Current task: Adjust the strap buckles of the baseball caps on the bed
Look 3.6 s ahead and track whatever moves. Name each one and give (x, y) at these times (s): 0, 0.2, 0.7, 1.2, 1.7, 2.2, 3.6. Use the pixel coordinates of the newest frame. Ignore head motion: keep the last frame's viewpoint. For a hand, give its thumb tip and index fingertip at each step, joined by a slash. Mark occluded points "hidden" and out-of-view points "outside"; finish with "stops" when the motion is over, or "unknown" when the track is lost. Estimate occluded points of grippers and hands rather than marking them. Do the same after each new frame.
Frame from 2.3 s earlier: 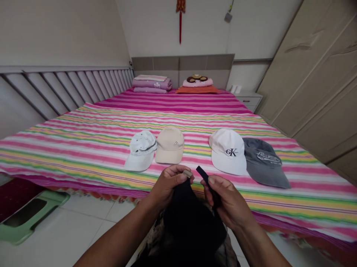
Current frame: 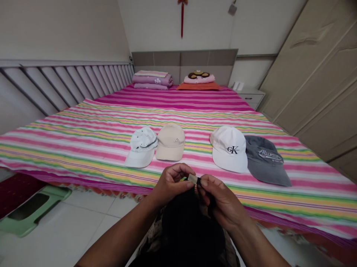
left hand: (194, 184)/(193, 176) (195, 186)/(194, 176) (196, 186)/(196, 176) (195, 188)/(196, 179) (196, 193)/(198, 182) (192, 186)/(194, 191) unknown
right hand: (200, 179)/(203, 190) (198, 181)/(202, 191) (198, 182)/(201, 188) (201, 180)/(200, 187) (198, 188)/(200, 193) (198, 191)/(202, 197) unknown

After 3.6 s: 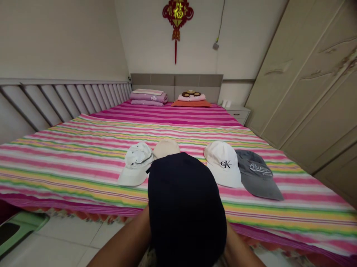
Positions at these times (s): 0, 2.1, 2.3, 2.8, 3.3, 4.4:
navy baseball cap: hidden (193, 195) (194, 160) (193, 156) (193, 159) (193, 159)

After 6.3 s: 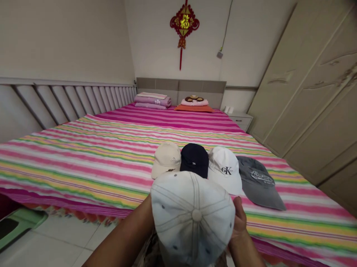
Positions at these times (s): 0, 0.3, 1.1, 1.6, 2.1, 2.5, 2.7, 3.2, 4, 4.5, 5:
pale blue-white cap with small pony logo: (192, 217) (187, 228) (195, 246) (201, 252) (199, 252) (199, 252) (198, 252) (196, 253) stops
right hand: (237, 195)/(212, 202) (221, 228)/(204, 211) (237, 222)/(229, 218) (239, 207)/(233, 210) (203, 201)/(206, 205) (204, 198)/(206, 206) (201, 200)/(202, 207) (205, 191)/(203, 203) (207, 201)/(211, 210) (203, 197)/(206, 208) (201, 199)/(206, 212)

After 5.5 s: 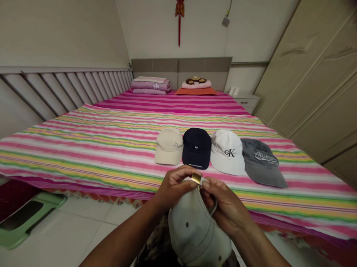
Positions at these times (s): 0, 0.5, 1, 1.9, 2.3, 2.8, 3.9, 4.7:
pale blue-white cap with small pony logo: (197, 226) (198, 227) (200, 229) (198, 232) (198, 230) (199, 232) (201, 231) (204, 231)
left hand: (197, 185)/(201, 175) (198, 184)/(202, 176) (200, 185)/(200, 178) (198, 187)/(200, 179) (196, 184)/(199, 177) (201, 190)/(204, 180) (199, 177)/(199, 182) (211, 185)/(205, 192)
right hand: (202, 180)/(208, 192) (203, 180)/(207, 192) (204, 180)/(208, 190) (202, 183)/(205, 192) (204, 183)/(207, 191) (204, 184)/(208, 193) (211, 187)/(214, 195) (218, 181)/(217, 193)

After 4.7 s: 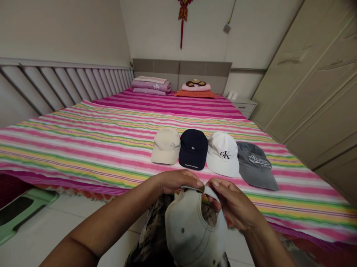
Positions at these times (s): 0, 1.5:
pale blue-white cap with small pony logo: (195, 228) (193, 217)
left hand: (204, 184)/(198, 191) (196, 176)/(194, 178)
right hand: (211, 180)/(210, 192) (218, 200)/(211, 204)

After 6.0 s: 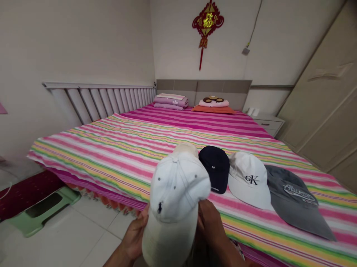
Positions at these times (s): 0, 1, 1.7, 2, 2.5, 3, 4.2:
pale blue-white cap with small pony logo: (176, 204) (159, 156) stops
left hand: (152, 220)/(156, 199) (149, 164)/(150, 157) (147, 163)/(147, 160) (170, 197)/(172, 195) (185, 243)/(189, 243) (194, 240)/(196, 241) (168, 181)/(161, 173)
right hand: (195, 208)/(194, 198) (204, 208)/(202, 203) (204, 209)/(202, 203) (205, 209)/(202, 203) (202, 219)/(199, 214) (206, 237)/(203, 231) (203, 212)/(203, 194)

